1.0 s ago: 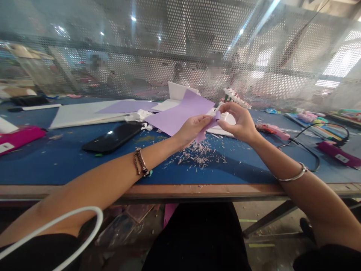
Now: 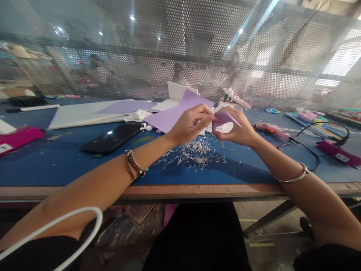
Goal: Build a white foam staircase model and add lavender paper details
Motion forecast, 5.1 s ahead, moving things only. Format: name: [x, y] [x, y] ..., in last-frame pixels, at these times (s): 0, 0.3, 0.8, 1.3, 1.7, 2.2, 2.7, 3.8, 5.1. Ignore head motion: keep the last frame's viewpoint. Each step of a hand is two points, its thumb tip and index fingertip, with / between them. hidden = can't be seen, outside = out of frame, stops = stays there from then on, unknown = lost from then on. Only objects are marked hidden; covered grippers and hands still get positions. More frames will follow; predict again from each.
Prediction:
small lavender paper strip (rolled): [223, 119] [231, 122] [229, 121] [217, 130] [219, 118] [216, 125] [221, 128] [218, 117] [217, 131]
left hand: [212, 118]/[218, 125] [213, 133]/[222, 130] [216, 132]/[222, 129] [217, 142]/[224, 133] [210, 120]/[215, 120] [215, 124]/[215, 121] [214, 130]/[218, 130] [211, 120]/[214, 120] [216, 138]/[217, 132]
right hand: [215, 131]/[214, 126] [215, 131]/[216, 121] [215, 132]/[214, 123] [214, 136]/[210, 128] [218, 124]/[219, 119] [212, 135]/[212, 127] [212, 137]/[213, 130] [218, 123]/[219, 119] [214, 136]/[211, 127]

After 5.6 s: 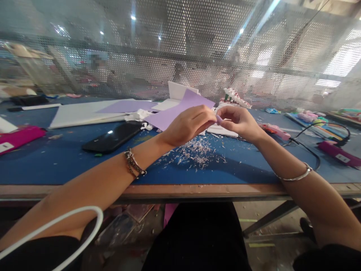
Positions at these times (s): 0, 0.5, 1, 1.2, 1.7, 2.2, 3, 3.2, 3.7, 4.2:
small lavender paper strip (rolled): [219, 120] [220, 119] [215, 130] [215, 128] [216, 130] [214, 125] [217, 124] [217, 125] [217, 131] [219, 140]
left hand: [214, 125]/[218, 123] [214, 123]/[213, 125] [214, 126]/[222, 125] [217, 133]/[221, 128] [218, 138]/[216, 132] [218, 129]/[213, 123] [217, 127]/[216, 125] [216, 129]/[217, 127] [216, 134]/[217, 133] [218, 143]/[217, 144]
right hand: [218, 124]/[218, 122] [221, 126]/[221, 122] [213, 135]/[213, 129] [214, 132]/[213, 127] [211, 134]/[210, 127] [214, 131]/[214, 126] [214, 128]/[214, 124] [214, 129]/[213, 126] [215, 135]/[215, 131] [218, 144]/[213, 141]

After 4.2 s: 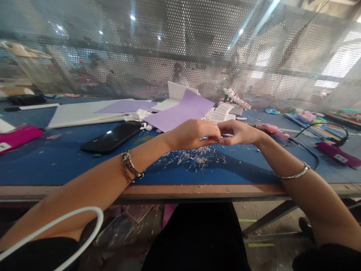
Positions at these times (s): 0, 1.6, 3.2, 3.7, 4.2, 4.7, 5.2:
small lavender paper strip (rolled): [218, 141] [212, 120] stops
pink hot glue gun: [274, 131] [274, 131] hidden [244, 96] [239, 102] stops
left hand: [217, 143]/[217, 144] [216, 125]/[213, 123] [209, 122]/[209, 123] [209, 119]/[208, 119] [210, 120]/[210, 119] [210, 119]/[210, 119] [211, 121]/[210, 122]
right hand: [218, 145]/[212, 141] [211, 120]/[215, 121] unknown

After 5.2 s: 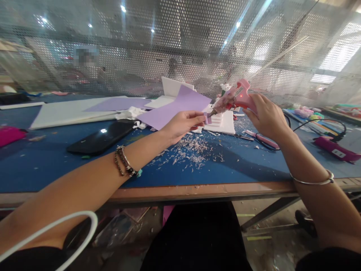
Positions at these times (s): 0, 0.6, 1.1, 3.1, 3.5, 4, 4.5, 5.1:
small lavender paper strip (rolled): [208, 118] [207, 119] [205, 117] [206, 142] stops
pink hot glue gun: [237, 97] [241, 93] [245, 92] hidden [251, 120] stops
left hand: [207, 118]/[206, 119] [207, 119]/[206, 118] [205, 118]/[204, 117] [202, 146]/[208, 126] [199, 136]/[197, 137] [203, 143]/[203, 138] [203, 142]/[202, 140] [203, 142]/[201, 144]
right hand: [244, 111]/[245, 97] [248, 107]/[251, 95] [252, 105]/[254, 96] unknown

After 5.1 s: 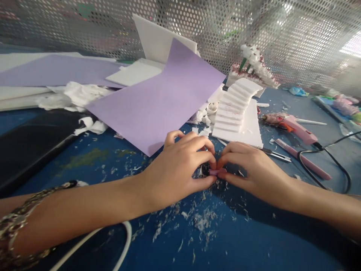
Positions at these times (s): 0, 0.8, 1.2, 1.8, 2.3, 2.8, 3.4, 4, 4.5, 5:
small lavender paper strip (rolled): [217, 172] [218, 174] [218, 174] [218, 174] [219, 173] [218, 136] [191, 133] [199, 133] [206, 133] [211, 137]
left hand: [214, 173]/[210, 171] [212, 181]/[212, 167] [214, 178]/[209, 172] [214, 183]/[211, 169] [214, 159]/[209, 152] [194, 127]/[193, 131] [187, 141]/[183, 144] [187, 143]/[185, 147] [187, 143]/[188, 147] [196, 135]/[195, 130]
right hand: [219, 172]/[217, 172] [221, 174]/[220, 174] [221, 174]/[220, 174] [221, 175]/[220, 174] [222, 173]/[219, 173] [229, 131]/[222, 136] [204, 131]/[203, 145] [215, 129]/[201, 145] [218, 129]/[208, 136] [213, 137]/[208, 136]

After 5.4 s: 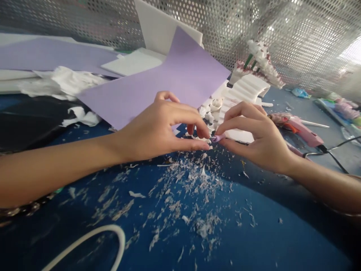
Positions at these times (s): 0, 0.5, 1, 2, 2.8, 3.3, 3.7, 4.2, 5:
small lavender paper strip (rolled): [217, 139] [216, 140] [217, 139] [226, 126] [213, 141] [214, 141] [215, 142] [220, 135] [228, 123]
left hand: [211, 142]/[203, 138] [212, 141]/[206, 140] [208, 136]/[204, 137] [186, 109]/[182, 113] [216, 145]/[211, 140] [218, 148]/[209, 143] [221, 150]/[207, 145] [219, 143]/[220, 138] [206, 122]/[210, 125]
right hand: [221, 138]/[216, 136] [220, 139]/[216, 138] [220, 138]/[216, 138] [224, 131]/[222, 132] [218, 142]/[215, 141] [217, 144]/[214, 143] [216, 147]/[211, 144] [219, 142]/[214, 140] [229, 126]/[218, 127]

